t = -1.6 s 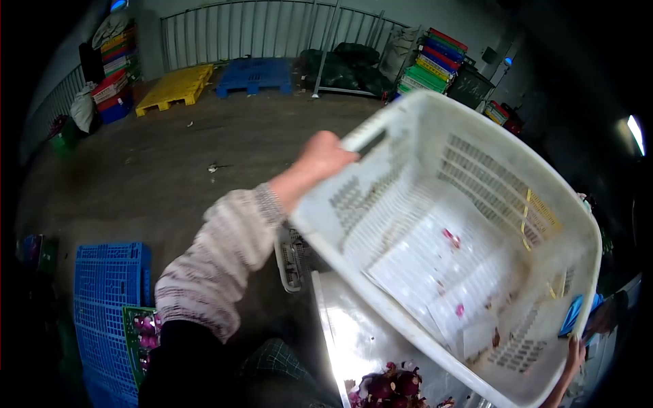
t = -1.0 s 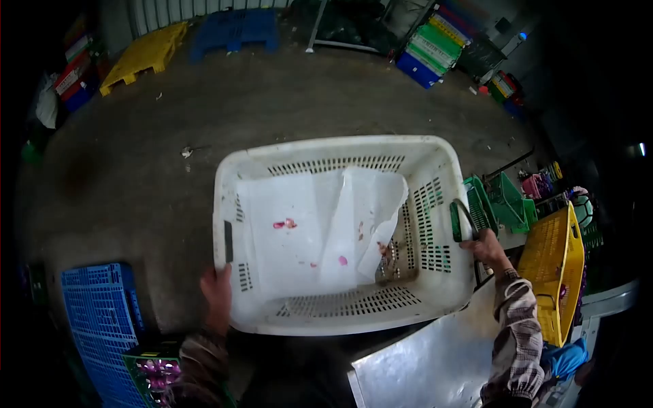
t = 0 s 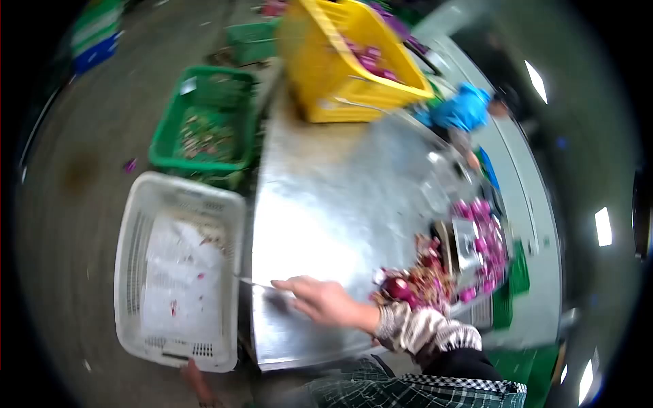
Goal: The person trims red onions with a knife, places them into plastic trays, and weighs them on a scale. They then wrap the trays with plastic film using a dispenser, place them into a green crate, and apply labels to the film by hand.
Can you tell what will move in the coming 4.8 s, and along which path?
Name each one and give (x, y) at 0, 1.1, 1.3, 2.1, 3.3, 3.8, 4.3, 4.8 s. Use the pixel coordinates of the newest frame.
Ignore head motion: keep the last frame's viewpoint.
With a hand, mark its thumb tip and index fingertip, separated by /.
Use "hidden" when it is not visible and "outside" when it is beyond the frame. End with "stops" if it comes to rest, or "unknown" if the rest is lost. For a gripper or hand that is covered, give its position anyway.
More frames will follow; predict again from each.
white plastic basket: (182, 270) (250, 282) stops
curved knife with wooden handle: (267, 287) (424, 319) (437, 304) (422, 307) (414, 243) stops
pile of onion peels: (420, 277) (420, 277) (420, 277) (419, 289) (417, 285) (405, 285) (416, 280) (384, 294)
large red onion: hidden (401, 325) (401, 325) (401, 325) (401, 325) (401, 325) (399, 330) (415, 268)
handful of red onions: hidden (431, 311) (431, 303) (431, 303) (430, 299) (410, 293) (424, 317) (366, 337)
left hand: (190, 356)/(186, 356) (411, 310)/(408, 296) (426, 278)/(423, 262) (388, 295)/(390, 276) (393, 317)/(398, 297) (378, 304)/(363, 290) (402, 323)/(383, 304) (327, 348)/(305, 337)
right hand: (297, 305)/(279, 280) (438, 320)/(439, 314) (442, 309)/(444, 304) (436, 310)/(439, 304) (428, 301)/(428, 298) (422, 273)/(420, 262) (405, 337)/(406, 314) (437, 266)/(422, 253)

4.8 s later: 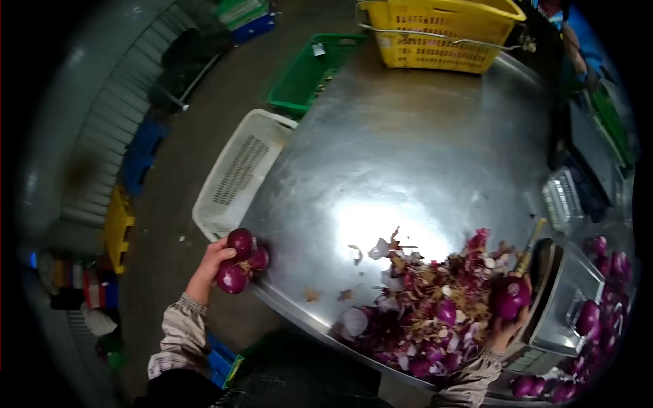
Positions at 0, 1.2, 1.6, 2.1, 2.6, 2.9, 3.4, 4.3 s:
pile of onion peels: (434, 301) (269, 162) (266, 168) (262, 174) (259, 180) stops
large red onion: (509, 296) (260, 117) (350, 189) (446, 252) (477, 261) (416, 198) (275, 193) (191, 228)
handful of red onions: (241, 260) hidden hidden hidden (375, 226) (293, 185) (166, 182) (105, 210)
left hand: (232, 251)/(246, 239) (176, 238)/(202, 236) (196, 216)/(221, 216) (285, 246)/(308, 263) (339, 207)/(374, 226) (270, 185)/(311, 185) (174, 184)/(203, 177) (121, 218)/(131, 206)
right hand: (528, 307)/(526, 274) (249, 105)/(260, 95) (342, 163)/(347, 144) (466, 241)/(465, 221) (502, 257)/(492, 236) (418, 190)/(435, 177) (261, 174)/(267, 163) (178, 198)/(166, 208)

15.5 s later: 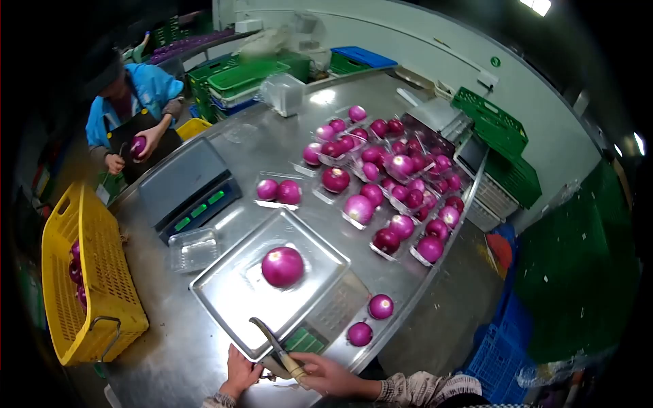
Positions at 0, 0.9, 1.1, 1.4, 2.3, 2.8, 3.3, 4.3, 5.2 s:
curved knife with wooden handle: (281, 352) (458, 276) (444, 296) (440, 261) (439, 236) (474, 170) (459, 156) (464, 163) (462, 168)
small peeled red onion: (359, 334) (359, 334) (363, 332) (372, 313) (380, 305) (404, 290) stops
small peeled red onion: (381, 306) (381, 306) (381, 306) (389, 300) (414, 263) stops
clear tray of two onions: (410, 165) (410, 165) (410, 165) (410, 165) (410, 165) (410, 165) (411, 162) (331, 226) (330, 226)
left hand: (263, 362)/(259, 349) (372, 344)/(352, 331) (384, 332)/(364, 316) (405, 305)/(389, 283) (407, 298)/(382, 290) (420, 203)/(403, 199) (401, 168)/(390, 164) (341, 250)/(331, 250) (403, 204)/(398, 203)
right hand: (300, 381)/(290, 356) (457, 296)/(456, 297) (442, 305)/(443, 306) (454, 270)/(454, 269) (458, 244)/(451, 241) (471, 181)/(472, 183) (461, 164)/(462, 166) (462, 162)/(462, 169) (461, 169)/(455, 168)

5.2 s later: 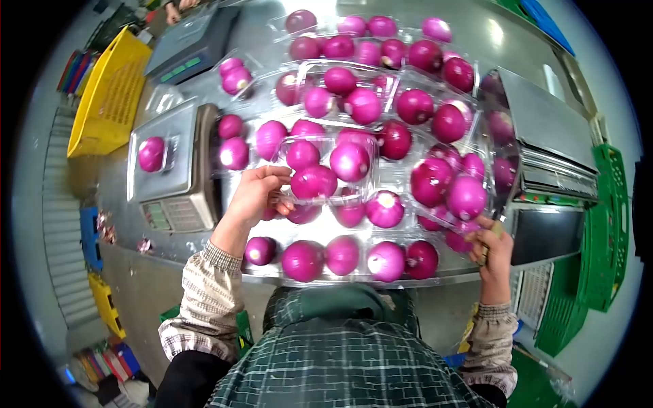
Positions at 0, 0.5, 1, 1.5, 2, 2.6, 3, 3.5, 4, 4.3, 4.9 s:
curved knife with wooden handle: (492, 233) (489, 244) (478, 252) (473, 244) (461, 245) (477, 248) (507, 176) (464, 164) (486, 126) (495, 136) (496, 147)
clear tray of three onions: (324, 168) (246, 180) (260, 173) (280, 174) (291, 156) stops
clear tray of two onions: (449, 190) (436, 215) (404, 253) (401, 249) stops
clear tray of two onions: (432, 114) (432, 114) (432, 114) (432, 114) (432, 114) (432, 114) (432, 114) (432, 114) (433, 115) (432, 115) (443, 128)
clear tray of three onions: (342, 97) (342, 97) (342, 97) (342, 97) (342, 97) (342, 97) (342, 97) (342, 97) (340, 92) (348, 92) (336, 113)
left hand: (276, 181)/(288, 172) (217, 207)/(224, 197) (230, 200)/(236, 189) (243, 187)/(239, 174) (387, 149)/(392, 120) (444, 175)/(462, 157) (429, 175)/(452, 154) (438, 176)/(456, 159) (418, 81)/(401, 62) (410, 90)/(412, 79) (320, 68)/(300, 63)
right hand: (482, 232)/(479, 219) (475, 256)/(470, 243) (446, 282)/(446, 265) (446, 273)/(444, 254) (447, 270)/(446, 261) (460, 261)/(463, 246) (483, 193)/(488, 183) (467, 199)/(477, 186) (475, 146)/(476, 137) (471, 151)/(472, 143) (473, 169)/(478, 165)

